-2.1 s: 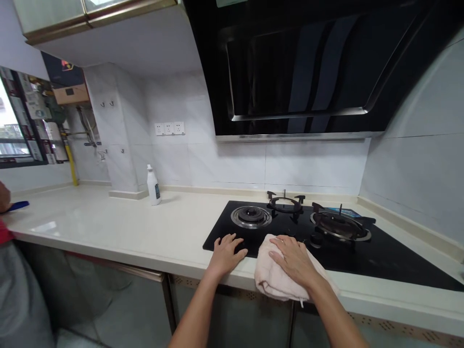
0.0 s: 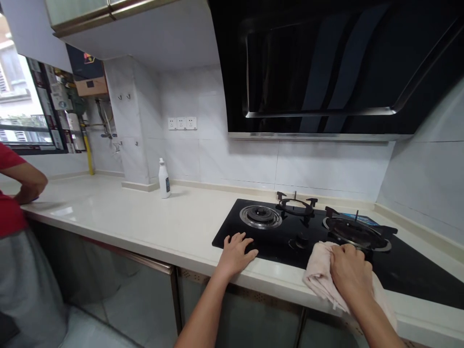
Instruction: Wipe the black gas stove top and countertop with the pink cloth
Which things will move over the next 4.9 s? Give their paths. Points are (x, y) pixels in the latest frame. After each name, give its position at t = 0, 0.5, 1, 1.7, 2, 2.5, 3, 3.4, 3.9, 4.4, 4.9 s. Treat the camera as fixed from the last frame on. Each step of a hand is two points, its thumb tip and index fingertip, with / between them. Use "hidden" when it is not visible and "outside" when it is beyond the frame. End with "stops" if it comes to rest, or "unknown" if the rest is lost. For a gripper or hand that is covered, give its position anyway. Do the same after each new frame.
pink cloth: (341, 282) (328, 284) (274, 257) (284, 279) (330, 294) (436, 318) (406, 315) (292, 280) (290, 260) (298, 268) (343, 287)
left hand: (255, 251)/(253, 241) (255, 250)/(253, 241) (246, 242)/(250, 239) (250, 243)/(251, 241) (251, 247)/(250, 241) stops
right hand: (334, 253)/(333, 253) (303, 264)/(306, 254) (255, 239)/(254, 236) (262, 291)/(259, 258) (308, 308)/(294, 270) (419, 330)/(405, 293) (373, 317)/(368, 285) (266, 276)/(264, 256) (271, 247)/(273, 239) (278, 258)/(277, 244) (322, 274)/(318, 258)

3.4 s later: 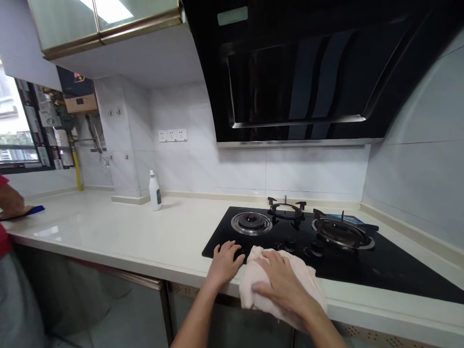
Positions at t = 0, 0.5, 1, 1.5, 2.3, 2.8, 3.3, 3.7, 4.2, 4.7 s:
pink cloth: (281, 285) (279, 265) (287, 273) (330, 288) (386, 283) (385, 288) (389, 290) (401, 284) (403, 292) (301, 283)
right hand: (255, 283)/(254, 262) (261, 253)/(263, 245) (267, 263)/(267, 250) (310, 276)/(307, 261) (359, 262)/(359, 255) (360, 272)/(364, 262) (361, 271)/(364, 258) (373, 266)/(370, 259) (372, 269)/(379, 264) (279, 274)/(280, 259)

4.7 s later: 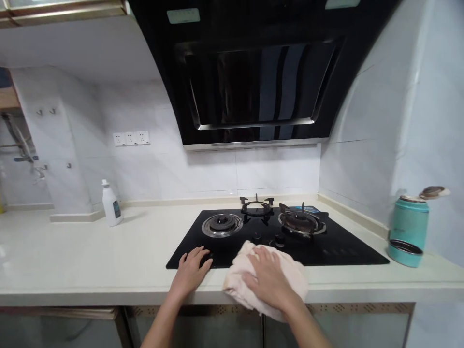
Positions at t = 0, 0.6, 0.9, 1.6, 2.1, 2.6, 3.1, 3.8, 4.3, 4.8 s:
pink cloth: (265, 280) (312, 277) (360, 276) (345, 280) (254, 285) (261, 283) (289, 275) (304, 275) (313, 275) (311, 267)
right hand: (245, 276)/(248, 260) (293, 266)/(291, 253) (344, 264)/(344, 254) (340, 275)/(343, 269) (241, 281)/(244, 268) (249, 269)/(248, 262) (278, 256)/(280, 255) (296, 259)/(297, 254) (305, 255)/(309, 254) (301, 245)/(303, 247)

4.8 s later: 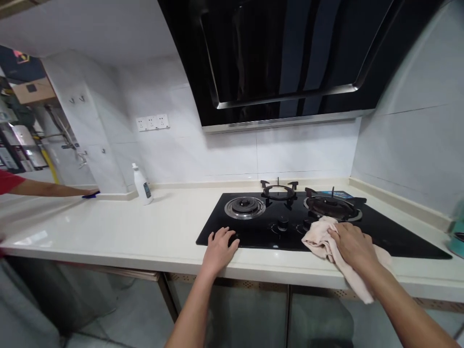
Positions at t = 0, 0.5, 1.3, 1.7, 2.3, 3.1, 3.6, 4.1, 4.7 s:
pink cloth: (342, 251) (346, 236) (340, 256) (359, 260) (408, 262) (343, 269) (366, 267) (388, 265) (318, 267)
right hand: (332, 229)/(333, 230) (331, 217)/(333, 220) (322, 241)/(329, 239) (341, 240)/(343, 237) (381, 242)/(385, 238) (325, 255)/(326, 247) unknown

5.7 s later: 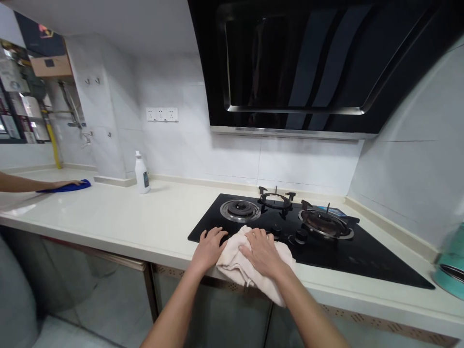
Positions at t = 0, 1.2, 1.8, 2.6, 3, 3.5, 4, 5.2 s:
pink cloth: (255, 261) (261, 249) (231, 240) (229, 213) (220, 201) (217, 205) (194, 238) (193, 203)
left hand: (227, 240)/(228, 234) (250, 239)/(251, 230) (226, 239)/(224, 229) (231, 210)/(228, 199) (223, 198)/(219, 193) (220, 205)/(218, 198) (196, 241)/(196, 229) (198, 200)/(195, 196)
right hand: (243, 245)/(246, 241) (273, 222)/(268, 226) (251, 214)/(251, 223) (231, 254)/(226, 247) (233, 257)/(225, 247) (235, 255)/(226, 246) (234, 256)/(226, 249) (235, 259)/(226, 250)

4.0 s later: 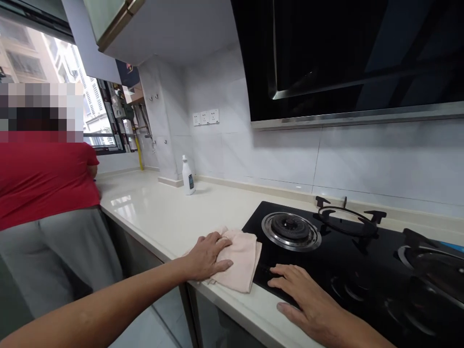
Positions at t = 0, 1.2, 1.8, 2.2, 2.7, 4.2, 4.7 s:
pink cloth: (228, 258) (232, 208) (211, 251) (197, 232) (223, 210) (215, 224) (224, 236)
left hand: (230, 264)/(232, 245) (237, 206)/(234, 200) (215, 254)/(221, 240) (198, 231)/(198, 220) (229, 209)/(225, 203) (217, 225)/(216, 216) (230, 238)/(233, 230)

